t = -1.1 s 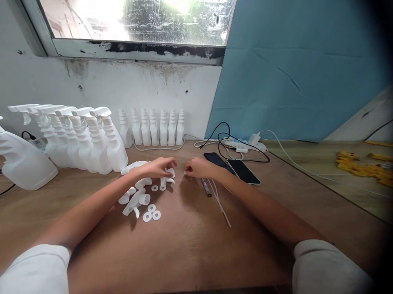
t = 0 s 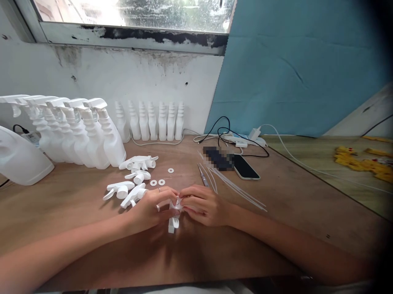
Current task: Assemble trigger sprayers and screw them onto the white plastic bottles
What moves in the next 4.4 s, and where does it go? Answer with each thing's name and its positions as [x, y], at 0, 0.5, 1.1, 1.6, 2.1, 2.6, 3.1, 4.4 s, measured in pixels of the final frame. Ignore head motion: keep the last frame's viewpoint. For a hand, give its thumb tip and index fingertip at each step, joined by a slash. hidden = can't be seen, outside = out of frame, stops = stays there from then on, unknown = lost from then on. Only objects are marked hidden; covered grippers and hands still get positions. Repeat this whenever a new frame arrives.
white trigger sprayer head: [174, 217] [173, 217] [172, 218] [171, 218] [171, 219] [171, 218] [174, 214] [181, 225]
left hand: [178, 213]/[176, 208] [175, 212]/[175, 208] [174, 210]/[170, 210] [173, 211]/[169, 209] [173, 210]/[169, 209] [174, 211]/[169, 209] [174, 212]/[169, 202] [186, 226]/[185, 217]
right hand: [187, 208]/[182, 207] [184, 207]/[177, 206] [181, 207]/[175, 205] [182, 208]/[176, 208] [181, 208]/[176, 208] [183, 207]/[176, 205] [199, 178]/[196, 178] [217, 183]/[220, 184]

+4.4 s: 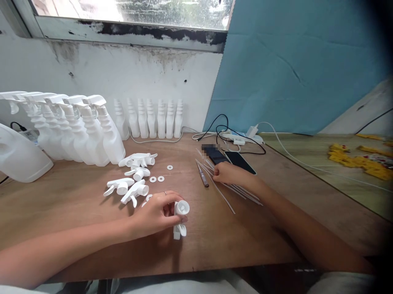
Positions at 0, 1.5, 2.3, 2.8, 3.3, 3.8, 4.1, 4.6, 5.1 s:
white trigger sprayer head: [181, 218] [181, 219] [181, 220] [180, 220] [179, 218] [185, 197] [208, 174] [206, 176] [205, 178]
thin translucent dip tube: [230, 185] [216, 158] [221, 168] [243, 183] [252, 195] [211, 154] [236, 148] [237, 150] [234, 152]
left hand: [185, 219]/[184, 211] [186, 221]/[184, 213] [187, 221]/[185, 213] [187, 219]/[190, 212] [186, 217]/[189, 212] [194, 183]/[188, 176] [197, 153]/[197, 147] [131, 110]/[123, 105] [132, 113]/[125, 110]
right hand: [215, 179]/[218, 180] [203, 177]/[206, 171] [189, 206]/[187, 208] [192, 204]/[189, 208] [191, 203]/[188, 209] [199, 188]/[187, 183] [212, 172]/[203, 161] [213, 173]/[204, 164] [210, 175]/[204, 166]

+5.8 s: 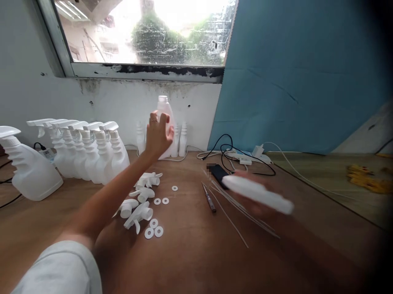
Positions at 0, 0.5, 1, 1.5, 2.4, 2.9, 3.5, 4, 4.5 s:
white trigger sprayer head: hidden hidden hidden [202, 140] [193, 155] [193, 153] [192, 156] stops
white plastic bottle: [164, 127] [189, 188] [196, 197] [195, 200] [190, 204] [188, 204] stops
left hand: [170, 129]/[169, 123] [193, 195]/[191, 187] [198, 208]/[197, 200] [196, 206]/[196, 200] [198, 135]/[219, 136] [184, 143]/[185, 142] [184, 152]/[173, 152] [184, 157]/[171, 153] [184, 158]/[169, 154]

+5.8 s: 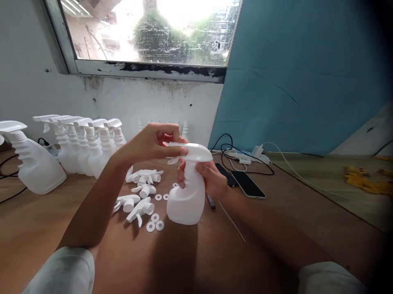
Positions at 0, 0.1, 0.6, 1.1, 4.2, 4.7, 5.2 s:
white trigger sprayer head: [193, 154] [192, 154] [193, 155] [192, 153] [33, 132] stops
white plastic bottle: [187, 198] [187, 198] [188, 200] [188, 200] [60, 171] stops

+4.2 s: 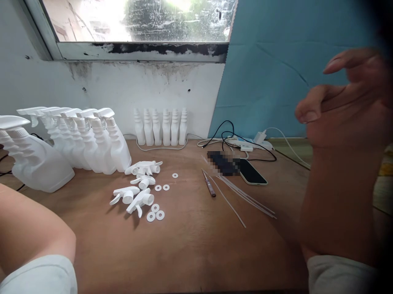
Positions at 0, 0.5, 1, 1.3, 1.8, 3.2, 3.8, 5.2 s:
white trigger sprayer head: [144, 166] [144, 166] [144, 166] [144, 166] [147, 160] [180, 206] [179, 206] [183, 210]
white ring gasket: [175, 176] [175, 176] [175, 176] [175, 176] [179, 175] [185, 201] hidden hidden

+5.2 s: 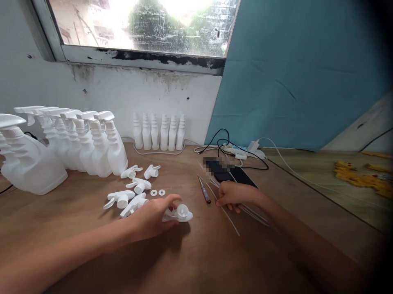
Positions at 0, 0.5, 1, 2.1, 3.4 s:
thin translucent dip tube: [222, 206] [213, 164] [214, 166] [250, 234] [207, 179]
left hand: [173, 221]/[180, 203] [174, 221]/[184, 207] [174, 220]/[186, 205] [181, 221]/[189, 209] [180, 224]/[186, 213]
right hand: [220, 205]/[229, 207] [202, 181]/[205, 180] [196, 190]/[196, 190] [185, 204]/[189, 211] [182, 205]/[192, 209]

